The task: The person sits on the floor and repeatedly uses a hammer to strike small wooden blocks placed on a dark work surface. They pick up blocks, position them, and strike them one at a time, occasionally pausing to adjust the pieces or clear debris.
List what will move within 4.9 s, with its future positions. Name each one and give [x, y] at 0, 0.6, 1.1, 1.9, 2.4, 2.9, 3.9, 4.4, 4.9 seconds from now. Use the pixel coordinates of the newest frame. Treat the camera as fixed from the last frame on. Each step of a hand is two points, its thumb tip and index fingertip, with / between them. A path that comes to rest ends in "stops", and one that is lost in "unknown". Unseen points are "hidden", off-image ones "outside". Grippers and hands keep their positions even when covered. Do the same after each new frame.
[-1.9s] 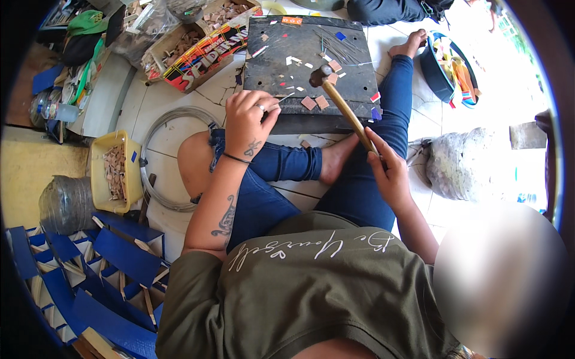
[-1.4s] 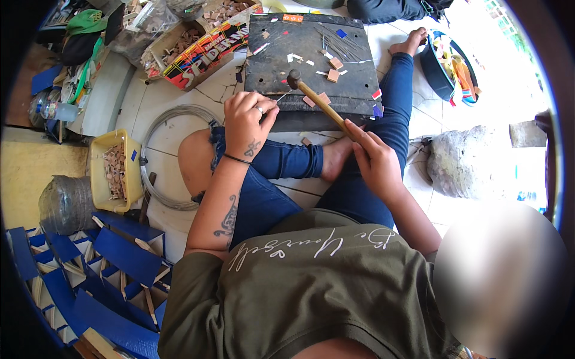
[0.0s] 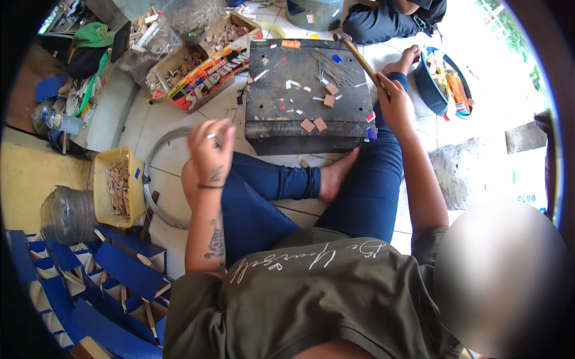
wooden-handled hammer: [363, 65] [346, 56] [352, 67] stops
small square wooden block: [329, 101] [329, 101] [329, 101] [288, 120] [289, 117] [290, 120] [287, 122] [287, 121] [290, 114]
thin metal pin: hidden hidden hidden [311, 93] [307, 109] [302, 113] [293, 119] [291, 118] hidden
left hand: [230, 130]/[226, 123] [120, 166]/[103, 162] [320, 108]/[321, 93] [289, 125]/[288, 121] [291, 123]/[289, 115] [293, 124]/[290, 118] [289, 126]/[284, 123] [289, 126]/[285, 122] [292, 118]/[288, 118]
right hand: [380, 89]/[378, 75] [341, 79]/[345, 70] [342, 70]/[345, 68] [312, 104]/[309, 103] [308, 104]/[308, 103] [305, 110]/[309, 109] [297, 116]/[298, 112] [294, 117]/[296, 112] [311, 103]/[318, 85]

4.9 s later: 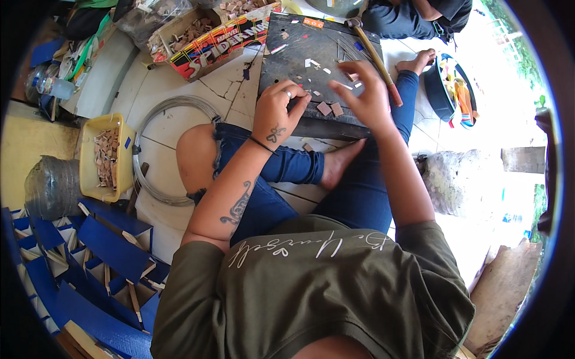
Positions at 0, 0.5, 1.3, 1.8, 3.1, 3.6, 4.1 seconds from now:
wooden-handled hammer: [376, 59] [380, 54] [366, 118] [368, 118] [352, 77] stops
small square wooden block: [306, 94] [306, 94] [305, 95] [305, 94] [326, 108] [328, 108] [323, 107]
left hand: [308, 99]/[303, 97] [307, 97]/[303, 97] [306, 96]/[302, 97] [306, 96]/[301, 97] [326, 109]/[332, 133] [325, 117]/[326, 138] [317, 115]/[324, 108]
right hand: [330, 85]/[340, 69] [389, 74]/[391, 62] [384, 171]/[383, 141] [387, 169]/[392, 142] [329, 100]/[327, 107] [336, 97]/[329, 110] [332, 88]/[335, 89]

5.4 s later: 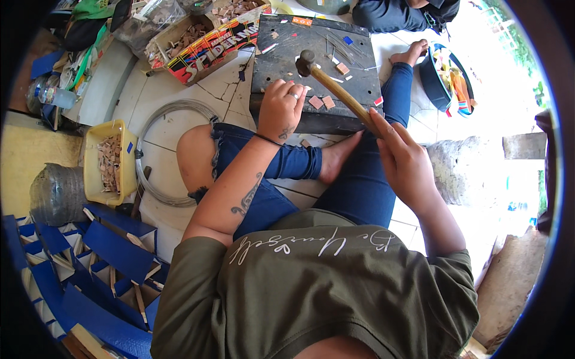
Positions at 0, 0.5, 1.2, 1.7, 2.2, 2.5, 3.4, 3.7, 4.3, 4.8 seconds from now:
wooden-handled hammer: [347, 101] [349, 101] [351, 105] [354, 101] [356, 99] [357, 99] [363, 47] [357, 40] [367, 54] [367, 54]
small square wooden block: [342, 68] [342, 68] [342, 68] [342, 68] [342, 68] [342, 68] [342, 68] [342, 68] [350, 66] [310, 82]
left hand: [306, 89]/[301, 90] [307, 91]/[302, 93] [305, 92]/[301, 94] [304, 91]/[301, 92] [304, 93]/[302, 91] [305, 94]/[303, 92] [119, 150]/[113, 149] [107, 146]/[93, 149] [346, 73]/[351, 67] [311, 89]/[307, 83]
right hand: [381, 144]/[371, 107] [382, 143]/[374, 109] [381, 145]/[374, 112] [380, 143]/[376, 110] [379, 145]/[373, 113] [379, 145]/[373, 111] [369, 68]/[373, 57] [348, 62]/[354, 60] [366, 53]/[362, 52] [352, 64]/[346, 64]

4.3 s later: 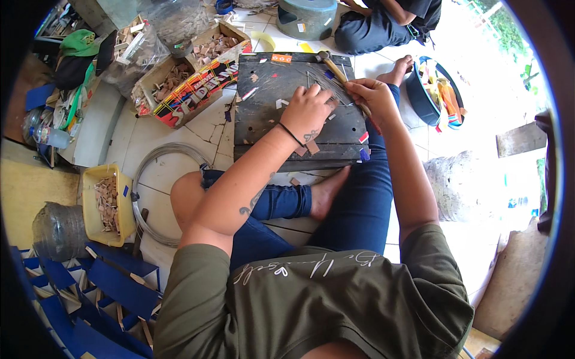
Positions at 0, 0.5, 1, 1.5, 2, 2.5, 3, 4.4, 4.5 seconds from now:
wooden-handled hammer: [347, 85] [347, 85] [347, 85] [347, 85] [347, 85] [347, 85] [350, 84] [338, 143] [338, 147]
small square wooden block: [332, 102] [291, 129] [283, 145] [283, 144] [283, 144] [282, 139] stops
thin metal pin: hidden [333, 94] [290, 135] [288, 140] [287, 139] [284, 135] hidden hidden hidden
left hand: [329, 110]/[334, 102] [294, 134]/[289, 128] [284, 147]/[280, 143] [285, 148]/[280, 143] [285, 148]/[281, 144] [286, 139]/[282, 139] stops
right hand: [348, 85]/[345, 84] [333, 103]/[328, 102] [291, 131]/[293, 127] [290, 136]/[296, 132] [288, 137]/[294, 133] [287, 134]/[293, 125] [361, 106]/[363, 88] [370, 193]/[359, 166] [369, 194]/[358, 166]

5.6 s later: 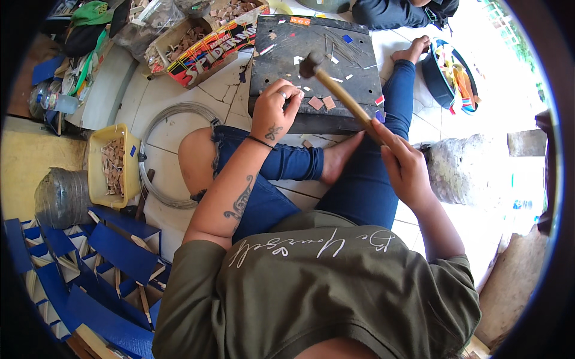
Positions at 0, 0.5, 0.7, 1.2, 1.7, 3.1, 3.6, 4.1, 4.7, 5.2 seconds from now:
wooden-handled hammer: [349, 102] [385, 59] [371, 46] [367, 55] stops
small square wooden block: [300, 92] [283, 87] hidden hidden hidden hidden hidden hidden hidden hidden
clear plastic bag of wooden blocks: [461, 169] [461, 169] [461, 169] [461, 169] [461, 169] [441, 179] [447, 184] [445, 185] [441, 183] [465, 175]
left hand: [300, 94]/[298, 95] [278, 87]/[276, 86] [170, 106]/[170, 105] [105, 170]/[105, 171] [161, 151]/[137, 144] [404, 212]/[429, 209] [404, 212]/[433, 211] [404, 215]/[429, 216] [399, 215]/[426, 214] [417, 200]/[451, 199]
right hand: [384, 150]/[375, 118] [399, 90]/[399, 73] [383, 71]/[386, 59] [391, 74]/[400, 59] [484, 130]/[492, 127] [451, 170]/[456, 154] [441, 175]/[457, 155] [419, 179]/[437, 151] [420, 163]/[426, 150] [465, 166]/[459, 160]

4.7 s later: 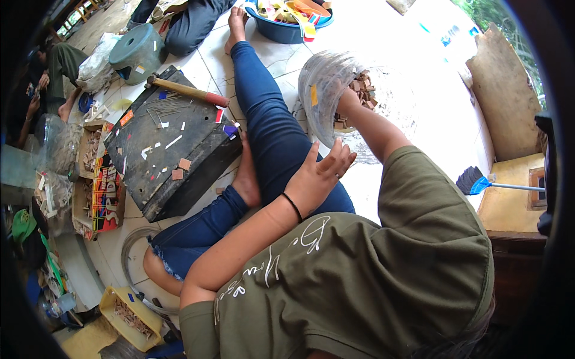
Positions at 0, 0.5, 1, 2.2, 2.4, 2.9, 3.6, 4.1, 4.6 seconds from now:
clear plastic bag of wooden blocks: [352, 106] [352, 87] [326, 70] [322, 57] stops
handful of small wooden blocks: hidden [361, 90] [350, 36] [142, 146] stops
small square wooden block: hidden hidden hidden hidden hidden hidden [219, 135] [179, 209] [174, 203]
left hand: [333, 175]/[354, 152] [336, 148]/[362, 118] [332, 144]/[345, 105] [223, 211]/[206, 192] [225, 213]/[210, 194] [228, 215]/[220, 200] [215, 199]/[198, 182] [182, 211]/[175, 206] [176, 206]/[169, 203]
right hand: [329, 102]/[324, 88] [351, 75]/[343, 74] [361, 23]/[330, 14] [138, 173]/[112, 142] [181, 66]/[177, 40] [282, 67]/[276, 56] [226, 124]/[215, 110] [174, 111]/[171, 99] [171, 95]/[173, 91]

